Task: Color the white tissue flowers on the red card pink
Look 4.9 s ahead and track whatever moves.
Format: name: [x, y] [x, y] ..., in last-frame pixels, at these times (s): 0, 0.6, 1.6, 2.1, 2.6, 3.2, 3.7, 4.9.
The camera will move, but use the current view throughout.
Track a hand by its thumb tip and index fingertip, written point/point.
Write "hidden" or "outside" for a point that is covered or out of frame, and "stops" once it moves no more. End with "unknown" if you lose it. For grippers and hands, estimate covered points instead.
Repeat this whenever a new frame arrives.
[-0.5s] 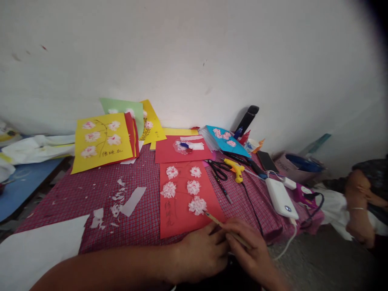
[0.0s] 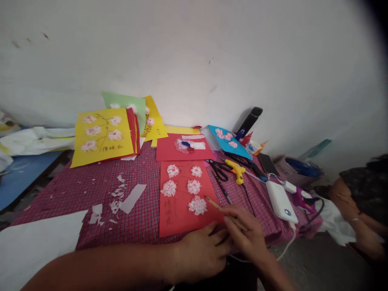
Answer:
thin wooden stick: [225, 213] [213, 196] [196, 151] [198, 151] [211, 162] [214, 196] [214, 197] [214, 194]
left hand: [219, 264]/[225, 256] [220, 265]/[222, 260] [222, 248]/[230, 247] [222, 249]/[233, 246] [221, 250]/[231, 247] [219, 263]/[223, 259] [217, 264]/[223, 260] [218, 266]/[222, 261]
right hand: [227, 218]/[220, 215] [213, 198]/[208, 197] [196, 153]/[197, 153] [200, 153]/[200, 152] [210, 161]/[210, 160] [216, 199]/[212, 197] [214, 199]/[209, 199] [215, 197]/[211, 195]

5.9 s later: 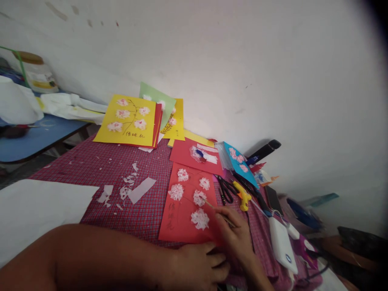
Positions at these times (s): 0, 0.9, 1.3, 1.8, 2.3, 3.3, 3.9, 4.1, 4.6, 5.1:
thin wooden stick: [219, 213] [213, 220] [211, 218] [212, 218] [221, 222] [224, 223] [226, 242] [222, 245] [223, 247] [226, 250]
right hand: [218, 215]/[213, 213] [215, 225]/[210, 223] [214, 224]/[208, 222] [214, 224]/[208, 222] [223, 227]/[216, 223] [227, 229]/[221, 225] [229, 250]/[223, 246] [227, 254]/[220, 250] [230, 257]/[223, 254] [232, 260]/[225, 256]

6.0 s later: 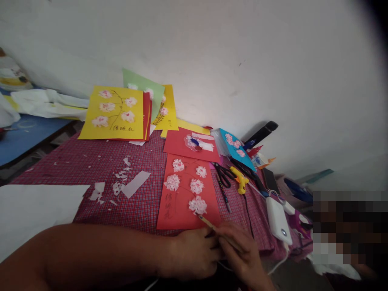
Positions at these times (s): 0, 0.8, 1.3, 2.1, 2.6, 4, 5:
thin wooden stick: [218, 231] [223, 233] [211, 215] [205, 187] [202, 191] [208, 148] [221, 209]
left hand: [208, 266]/[210, 265] [209, 267]/[212, 264] [210, 268]/[212, 265] [211, 269]/[211, 266] [210, 269]/[211, 266] [213, 256]/[223, 253] [207, 269]/[210, 264]
right hand: [222, 240]/[215, 238] [227, 239]/[221, 236] [215, 222]/[209, 222] [207, 184]/[208, 185] [205, 186]/[205, 187] [214, 148]/[215, 150] [229, 211]/[227, 210]

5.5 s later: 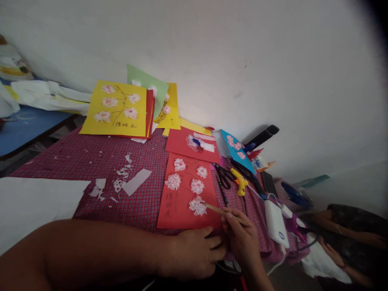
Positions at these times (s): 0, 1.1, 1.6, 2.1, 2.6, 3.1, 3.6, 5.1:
thin wooden stick: [218, 210] [226, 220] [224, 222] [226, 221] [226, 221] [223, 220] [223, 221] [226, 227]
right hand: [226, 213]/[223, 212] [226, 223]/[223, 220] [225, 226]/[221, 222] [227, 224]/[223, 220] [227, 225]/[223, 220] [224, 226]/[221, 220] [223, 226]/[219, 220] [227, 233]/[222, 229]

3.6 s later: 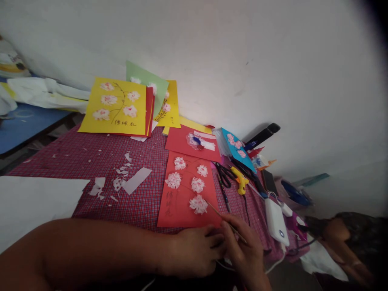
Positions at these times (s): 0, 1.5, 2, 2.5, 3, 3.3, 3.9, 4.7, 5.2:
thin wooden stick: [224, 220] [226, 226] [223, 226] [231, 227] [230, 226] [229, 227] [247, 219] [209, 151] [211, 151]
left hand: [205, 267]/[211, 264] [207, 267]/[212, 262] [207, 266]/[211, 263] [209, 265]/[214, 260] [211, 264]/[218, 255] [210, 265]/[217, 256] [209, 267]/[211, 262] [213, 255]/[225, 252] [212, 255]/[221, 253]
right hand: [224, 225]/[220, 219] [228, 232]/[223, 228] [225, 233]/[219, 230] [231, 230]/[226, 227] [230, 230]/[225, 225] [230, 230]/[224, 225] [239, 214]/[234, 209] [210, 153]/[209, 151] [214, 154]/[213, 153]

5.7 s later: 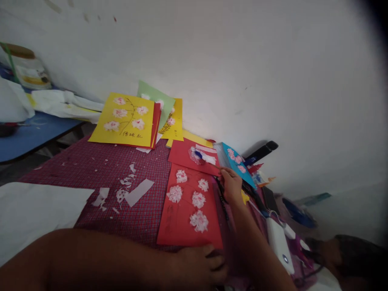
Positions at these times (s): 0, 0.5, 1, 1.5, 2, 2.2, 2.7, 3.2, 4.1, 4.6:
thin wooden stick: [217, 167] [234, 236] [232, 247] [233, 249] [234, 250] [230, 250] [228, 250] [231, 250] [225, 255] [224, 253]
right hand: [222, 171]/[221, 169] [240, 243]/[236, 237] [232, 250]/[228, 245] [233, 252]/[229, 247] [234, 255]/[230, 250] [231, 255]/[228, 250] [231, 255]/[226, 251] [232, 255]/[227, 249] [227, 264]/[221, 255] [225, 263]/[218, 253]

